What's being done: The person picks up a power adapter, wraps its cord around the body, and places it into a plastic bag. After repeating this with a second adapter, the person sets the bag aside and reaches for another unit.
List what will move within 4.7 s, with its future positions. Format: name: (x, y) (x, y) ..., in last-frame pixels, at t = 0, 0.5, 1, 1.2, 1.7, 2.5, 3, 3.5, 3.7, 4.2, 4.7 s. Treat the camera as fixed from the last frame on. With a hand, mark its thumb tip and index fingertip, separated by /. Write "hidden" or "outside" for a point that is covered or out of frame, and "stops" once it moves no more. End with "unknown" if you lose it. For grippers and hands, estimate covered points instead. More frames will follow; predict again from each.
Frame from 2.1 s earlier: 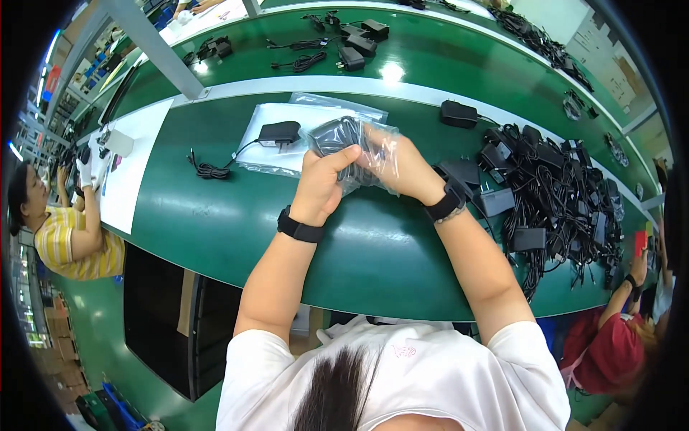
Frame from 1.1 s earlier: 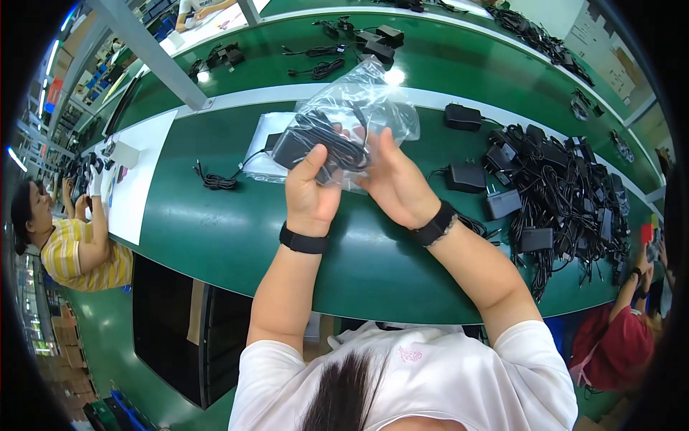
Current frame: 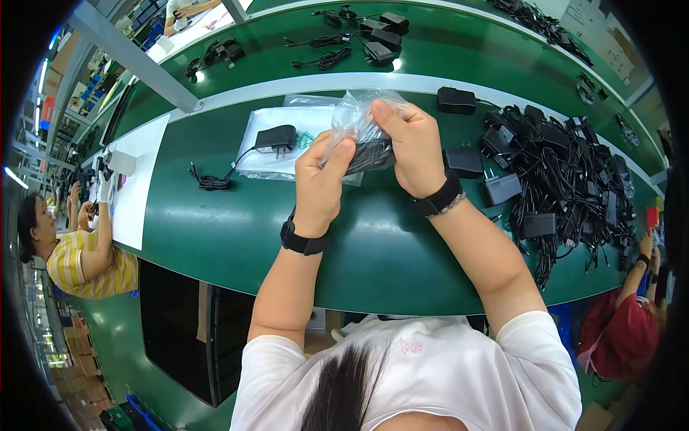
black power adapter with coiled cord: (364, 153) (354, 166) (315, 175) (309, 173) (316, 166) (347, 168) (353, 143) (487, 52) (498, 57) (525, 70) (525, 70)
clear plastic bag: (362, 131) (348, 143) (309, 148) (307, 146) (318, 150) (345, 163) (353, 138) (487, 50) (498, 55) (525, 70) (525, 70)
black power adapter with coiled cord: (385, 39) (385, 39) (385, 39) (385, 39) (385, 39) (385, 39) (385, 39) (385, 39) (385, 39) (457, 64) (522, 101)
black power adapter with bundled cord: (378, 52) (378, 52) (378, 52) (378, 52) (378, 52) (378, 52) (378, 52) (378, 52) (378, 52) (477, 81) (542, 116)
left hand: (348, 143)/(355, 131) (344, 149)/(342, 153) (320, 150)/(309, 165) (314, 147)/(307, 164) (309, 127)/(327, 128) (335, 142)/(340, 128) (314, 134)/(321, 148) (297, 149)/(296, 151) (304, 151)/(303, 153) (298, 155)/(299, 158) (311, 147)/(307, 151)
right hand: (373, 110)/(369, 115) (379, 107)/(366, 106) (340, 142)/(324, 152) (342, 147)/(329, 155) (351, 143)/(340, 143) (369, 125)/(369, 128) (375, 124)/(353, 120) (490, 58)/(492, 56) (452, 39)/(459, 35) (423, 42)/(426, 41) (536, 103)/(530, 93)

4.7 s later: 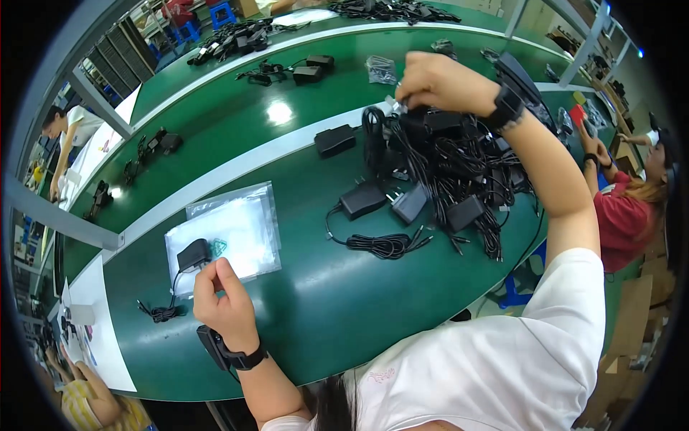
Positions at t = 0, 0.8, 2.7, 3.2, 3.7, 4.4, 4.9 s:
black power adapter with coiled cord: (377, 140) (259, 246) (260, 258) (212, 290) (257, 267) (310, 151) (299, 169)
black power adapter with bundled cord: (415, 129) hidden (345, 159) stops
left hand: (221, 262)/(220, 264) (209, 224)/(248, 200) (287, 254)/(249, 241) (242, 262)/(194, 281) (280, 257)/(237, 252) (263, 236)/(240, 231) (242, 239)/(238, 249)
right hand: (414, 103)/(404, 96) (336, 304)/(326, 310) (285, 276)/(263, 202) (281, 237)/(290, 254) (278, 242)/(263, 252) (323, 154)/(309, 129) (311, 210)/(309, 139)

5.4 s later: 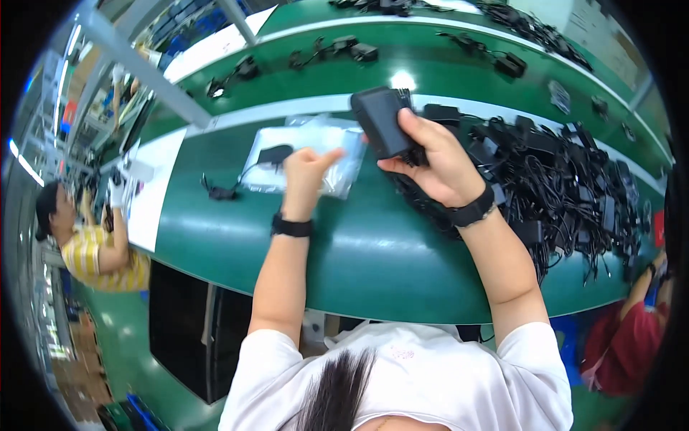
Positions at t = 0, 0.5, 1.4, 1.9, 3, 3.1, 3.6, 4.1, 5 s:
black power adapter with coiled cord: (385, 122) (380, 125) (369, 172) (376, 167) (330, 130) (295, 140) (324, 138) (332, 149) (331, 155)
clear plastic bag: (318, 154) (326, 161) (299, 128) (303, 129) (317, 115) (298, 140) (341, 139) (335, 149) (329, 156)
left hand: (332, 150)/(315, 168) (352, 155)/(327, 174) (350, 162)/(341, 165) (350, 184)/(344, 171) (357, 184)/(363, 183) (343, 186)/(350, 186) (343, 177)/(341, 173) (333, 154)/(334, 138) (301, 144)/(314, 132)
right hand: (405, 108)/(378, 119) (385, 128)/(383, 121) (361, 157)/(356, 152) (373, 150)/(364, 145) (330, 159)/(330, 130) (309, 168)/(318, 115) (316, 164)/(314, 134) (342, 168)/(336, 139) (341, 155)/(336, 143)

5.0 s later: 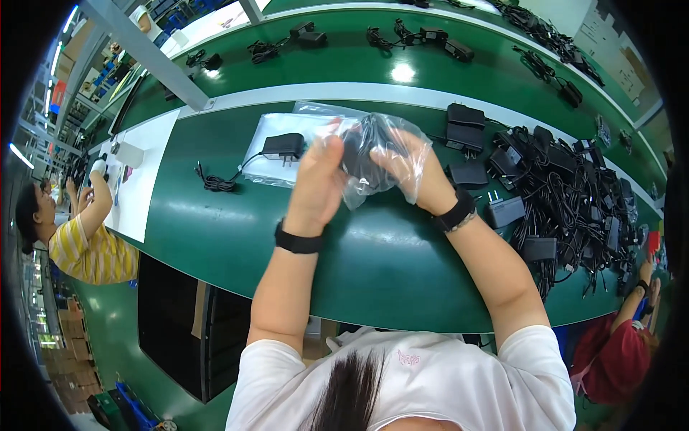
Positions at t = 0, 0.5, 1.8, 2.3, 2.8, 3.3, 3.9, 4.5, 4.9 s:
black power adapter with coiled cord: (363, 151) (363, 154) (322, 151) (354, 148) (398, 159) (400, 154) (371, 174) (364, 172) (338, 159)
clear plastic bag: (375, 156) (380, 163) (364, 128) (382, 122) (395, 128) (394, 128) (374, 143) (364, 146) (341, 146)
left hand: (332, 135)/(341, 122) (370, 149)/(371, 138) (326, 146)/(321, 125) (364, 153)/(335, 113) (372, 149)/(366, 153) (368, 143)/(369, 146) (372, 177)/(362, 154) (344, 145)/(350, 133) (318, 146)/(321, 126)
right hand: (376, 152)/(368, 138) (383, 154)/(381, 133) (429, 106)/(417, 90) (390, 136)/(368, 131) (397, 137)/(386, 140) (405, 128)/(390, 141) (392, 141)/(373, 149) (377, 147)/(370, 140) (348, 143)/(351, 148)

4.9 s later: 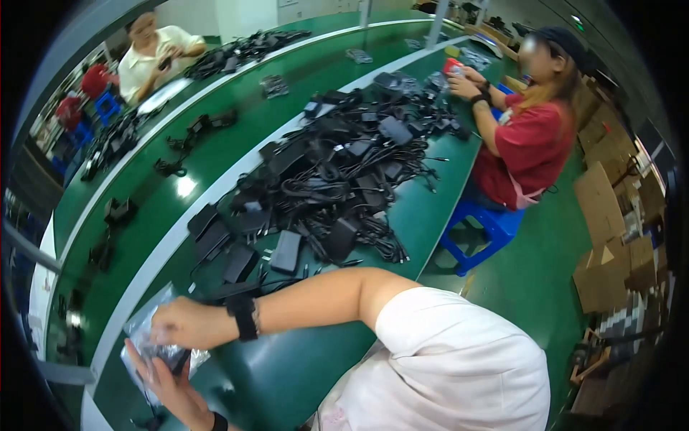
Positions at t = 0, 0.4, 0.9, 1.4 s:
black power adapter with coiled cord: (167, 353) (192, 369) (164, 163) (188, 157)
clear plastic bag: (159, 345) (186, 362) (162, 163) (188, 157)
left hand: (152, 357)/(143, 338) (151, 357)/(152, 349) (150, 355)/(149, 358) (159, 354)/(156, 358)
right hand: (159, 340)/(167, 337) (181, 359)/(169, 355) (166, 178)/(156, 173) (152, 200)/(140, 177)

